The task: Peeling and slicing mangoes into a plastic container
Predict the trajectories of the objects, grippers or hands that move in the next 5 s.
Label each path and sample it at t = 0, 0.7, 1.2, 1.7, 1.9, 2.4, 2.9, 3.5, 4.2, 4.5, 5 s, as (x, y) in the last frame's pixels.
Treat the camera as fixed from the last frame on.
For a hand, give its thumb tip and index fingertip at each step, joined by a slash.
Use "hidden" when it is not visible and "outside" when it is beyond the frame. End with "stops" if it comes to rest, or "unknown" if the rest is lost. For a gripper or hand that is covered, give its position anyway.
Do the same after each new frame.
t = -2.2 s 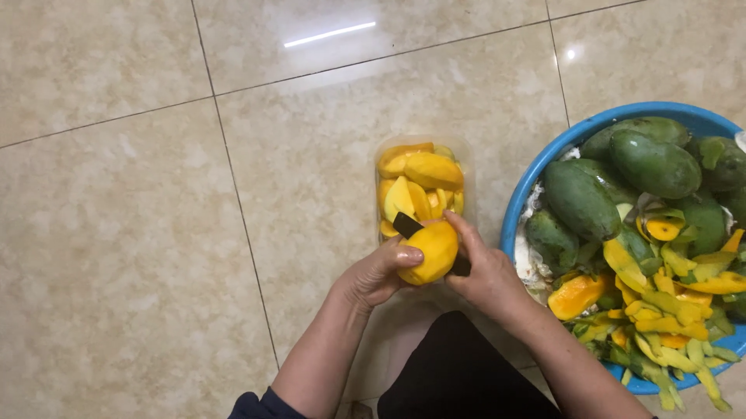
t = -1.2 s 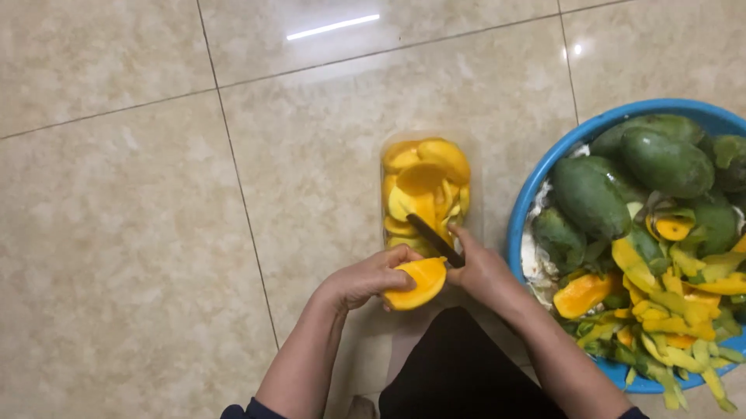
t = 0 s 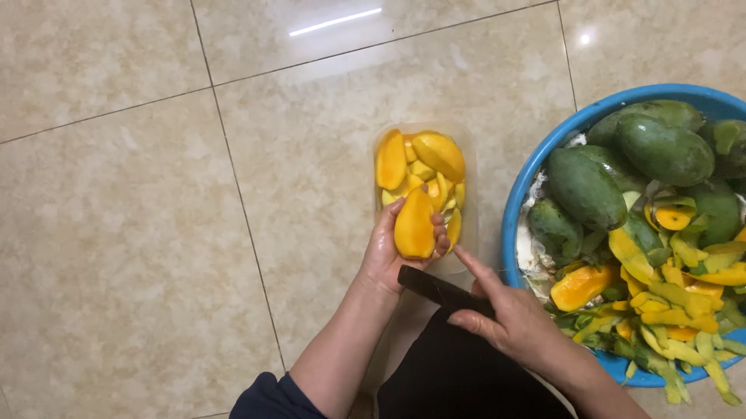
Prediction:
dark-bladed knife: (452, 297) (449, 284) (444, 279) (448, 267) (449, 266) (455, 247) (454, 234) (453, 244) (452, 259) stops
peeled mango: (415, 225) (427, 236) (436, 232) (441, 235) (440, 236) (440, 245) (436, 252) (418, 259) (436, 223) (447, 223) (447, 222)
left hand: (401, 200)/(427, 195) (417, 211)/(441, 205) (423, 214)/(455, 186) (436, 209)/(457, 199) (430, 209)/(454, 201) (424, 207)/(450, 201) (429, 233)/(441, 233) (409, 231)/(427, 216) (431, 188)/(430, 180) (441, 184)/(452, 192) (445, 181)/(452, 189)
right hand: (454, 321)/(460, 250) (450, 305)/(451, 239) (446, 304)/(443, 241) (437, 288)/(442, 222) (433, 287)/(439, 216) (452, 267)/(456, 209) (449, 253)/(451, 205) (445, 232)/(451, 209) (472, 290)/(468, 226) (448, 299)/(462, 230) (452, 291)/(462, 229)

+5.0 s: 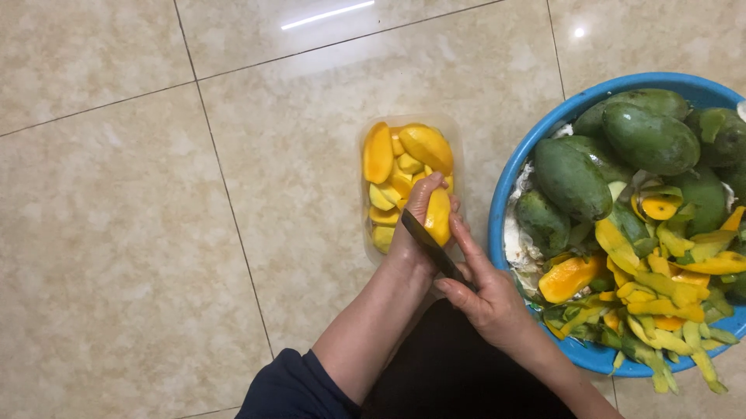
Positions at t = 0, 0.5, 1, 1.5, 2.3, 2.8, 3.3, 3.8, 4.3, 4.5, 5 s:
dark-bladed knife: (442, 258) (431, 231) (454, 251) (444, 240) (408, 236) (413, 231) (435, 243) (434, 292) (445, 279) (442, 273) (437, 248)
peeled mango: (437, 218) (440, 224) (452, 238) (442, 237) (410, 265) (396, 270) (385, 256) (410, 209) (412, 209) (418, 215) (425, 228)
rounded mango slice: hidden hidden hidden hidden hidden (408, 261) (421, 187) stops
left hand: (434, 176)/(441, 184) (420, 177)/(441, 192) (458, 248)/(450, 189) (453, 240)/(447, 195) (405, 263)/(428, 247) (395, 250)/(415, 256) (383, 256)/(402, 217) (392, 184)/(411, 162) (393, 178)/(402, 164) (401, 184)/(412, 175) (405, 196)/(420, 189)
right hand: (442, 286)/(452, 224) (441, 261)/(449, 208) (455, 292)/(466, 213) (447, 278)/(445, 200) (416, 285)/(411, 224) (421, 274)/(420, 234) (435, 276)/(442, 231) (441, 327)/(451, 255) (449, 309)/(456, 248) (447, 300)/(449, 242) (438, 271)/(444, 221)

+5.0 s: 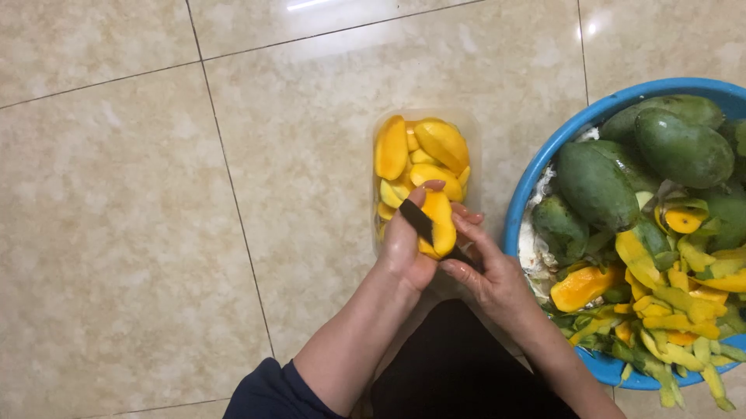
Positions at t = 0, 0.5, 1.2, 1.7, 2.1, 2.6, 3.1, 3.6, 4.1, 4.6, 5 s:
dark-bladed knife: (448, 244) (457, 249) (448, 256) (447, 242) (447, 241) (447, 240) (451, 235) (439, 216) (415, 204) (424, 211) (427, 201)
peeled mango: (437, 223) (446, 218) (458, 253) (464, 242) (468, 241) (469, 238) (452, 225) (432, 228) (419, 247) (414, 242) (414, 246)
thin mango slice: hidden hidden hidden hidden hidden hidden hidden (439, 227) (434, 218) (422, 225) (418, 203)
left hand: (419, 190)/(435, 183) (443, 261)/(446, 177) (454, 285)/(473, 216) (437, 267)/(469, 206) (452, 275)/(468, 208) (453, 252)/(464, 269) (435, 236)/(448, 215) (422, 233)/(426, 210) (417, 251)/(420, 227) (409, 243)/(414, 221) (400, 254)/(409, 231)
right hand: (447, 269)/(456, 218) (454, 280)/(465, 223) (454, 299)/(460, 226) (458, 285)/(470, 227) (458, 284)/(471, 224) (453, 280)/(469, 220) (452, 268)/(478, 197) (438, 246)/(454, 194) (412, 229)/(428, 216) (422, 237)/(436, 212) (408, 219)/(420, 220)

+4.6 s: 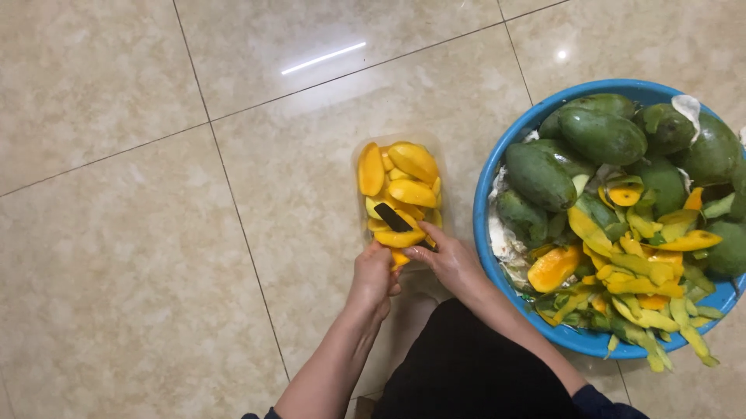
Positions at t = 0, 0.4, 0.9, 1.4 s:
dark-bladed knife: (404, 227) (406, 218) (469, 272) (734, 410)
peeled mango: (399, 256) (399, 259) (422, 233) (592, 271)
thin mango slice: (400, 237) (395, 219) (415, 228) (437, 239)
left hand: (394, 257)/(397, 238) (387, 268)/(393, 247) (406, 258)/(410, 227) (556, 263)/(562, 225)
right hand: (405, 250)/(417, 226) (390, 236)/(404, 237) (480, 287)/(481, 250) (733, 373)/(743, 320)

